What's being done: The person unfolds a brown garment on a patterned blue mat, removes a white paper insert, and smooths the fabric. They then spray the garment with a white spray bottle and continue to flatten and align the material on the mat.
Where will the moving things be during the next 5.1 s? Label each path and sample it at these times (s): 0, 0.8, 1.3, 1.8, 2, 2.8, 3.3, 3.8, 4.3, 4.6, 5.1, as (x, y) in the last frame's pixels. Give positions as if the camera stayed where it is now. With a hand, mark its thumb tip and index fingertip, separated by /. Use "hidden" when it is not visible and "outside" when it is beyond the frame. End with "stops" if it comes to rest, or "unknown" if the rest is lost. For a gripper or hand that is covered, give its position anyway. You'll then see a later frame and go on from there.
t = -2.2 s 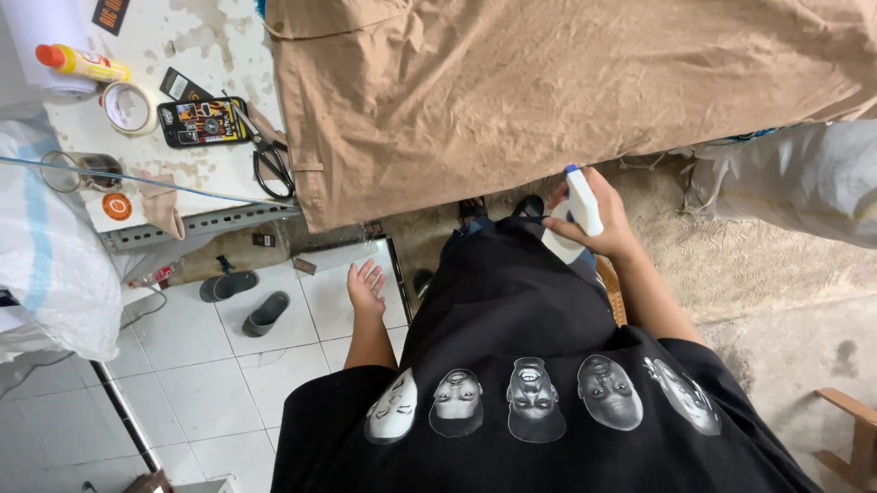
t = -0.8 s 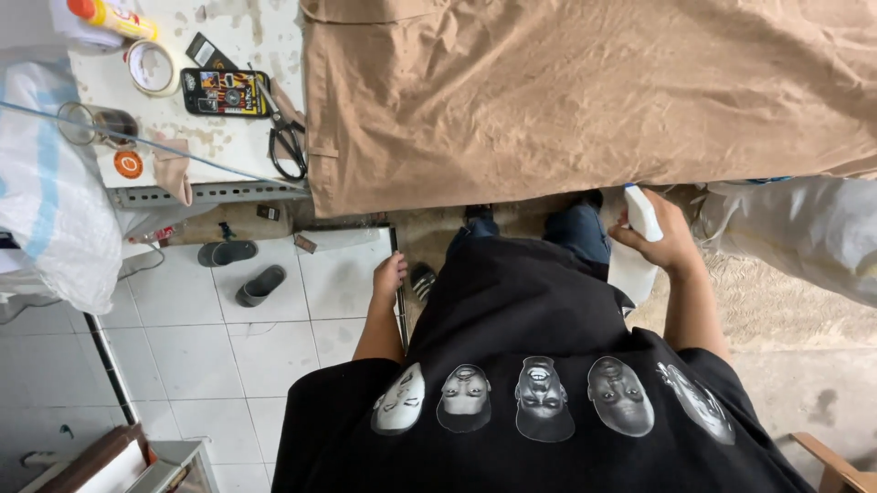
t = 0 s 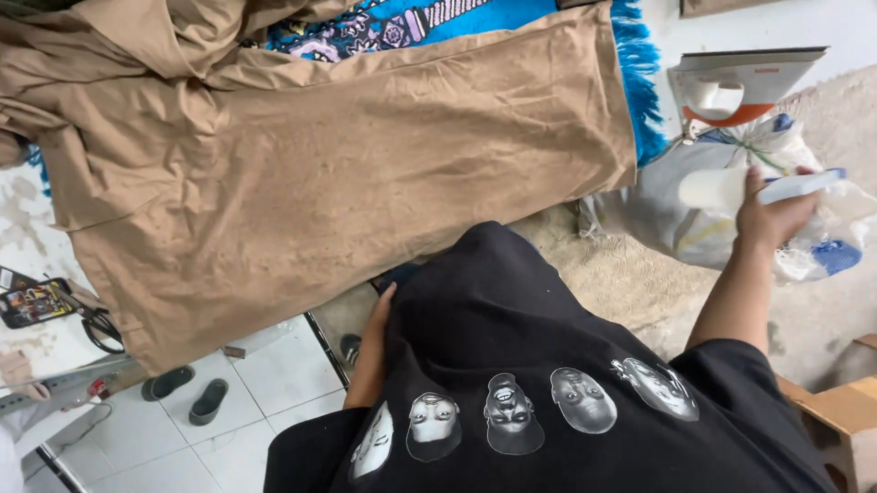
brown trousers: (336, 185) (336, 185) (336, 183) (370, 186) (374, 182) (359, 158) (343, 174) (353, 181) (351, 181) (360, 177) (363, 175)
left hand: (390, 290)/(390, 302) (395, 288)/(406, 288) (270, 191)/(263, 187) (253, 78)/(256, 78) (253, 60)/(255, 59) (405, 240)/(411, 216) (315, 278)/(323, 284) (247, 319)/(259, 297) (284, 298)/(286, 301) (268, 318)/(262, 297) (257, 306)/(249, 288)
right hand: (756, 168)/(800, 172) (801, 72)/(799, 37) (599, 180)/(603, 186) (559, 30)/(566, 30) (563, 21)/(567, 25) (590, 115)/(622, 84) (622, 147)/(642, 148) (638, 149)/(636, 134) (626, 167)/(646, 145) (640, 151)/(648, 133) (657, 135)/(648, 128)

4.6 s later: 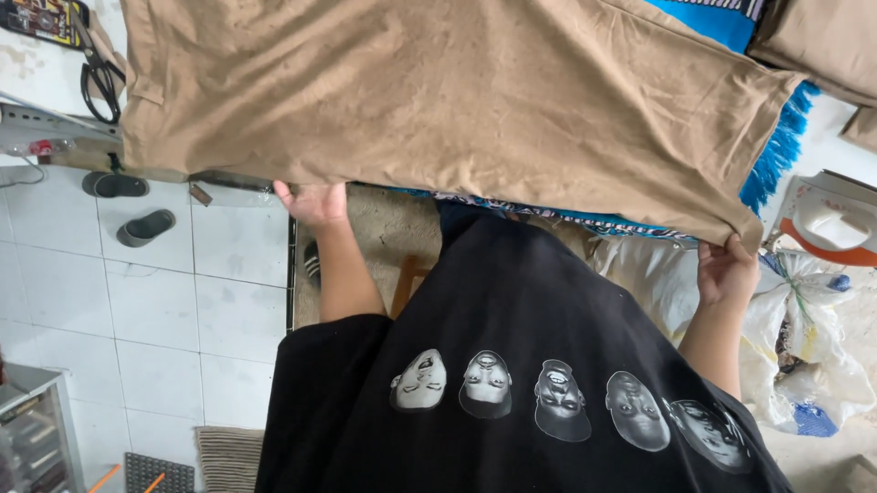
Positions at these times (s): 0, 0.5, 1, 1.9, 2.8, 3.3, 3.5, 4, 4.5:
brown trousers: (445, 99) (450, 99) (454, 90) (451, 84) (448, 78) (443, 76) (437, 88) (435, 109) (427, 117)
left hand: (284, 178)/(289, 153) (280, 158)/(280, 136) (276, 125)/(253, 150) (182, 81)/(170, 73) (257, 104)/(237, 97) (151, 81)/(139, 77) (143, 92)/(135, 88) (191, 113)/(145, 100) (219, 114)/(228, 130)
right hand: (728, 236)/(746, 224) (755, 231)/(746, 220) (761, 224)/(762, 211) (743, 226)/(742, 226) (727, 239)/(754, 230) (768, 242)/(768, 257) (786, 255)/(782, 266) (725, 257)/(721, 269) (681, 261)/(681, 276)

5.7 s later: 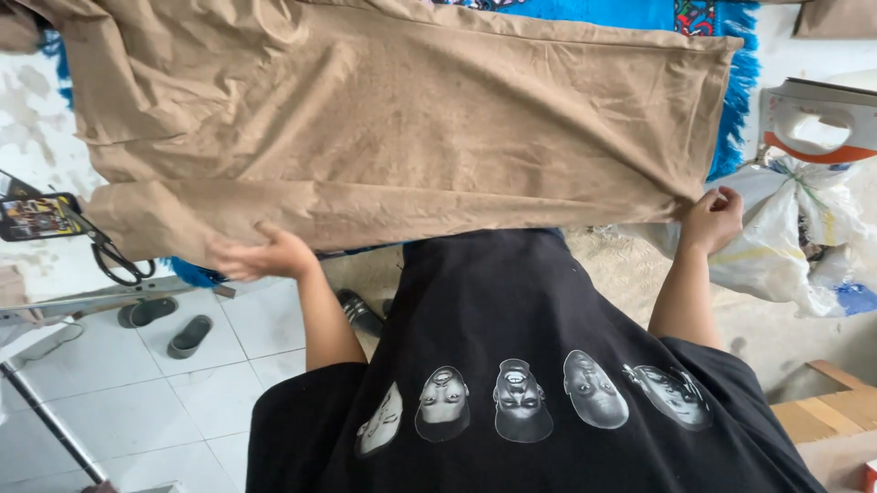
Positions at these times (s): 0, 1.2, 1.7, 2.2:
brown trousers: (391, 130) (435, 131) (457, 106) (453, 122)
right hand: (720, 192)/(720, 190) (727, 10)/(726, 7) (675, 40)/(694, 8) (686, 42)/(706, 14)

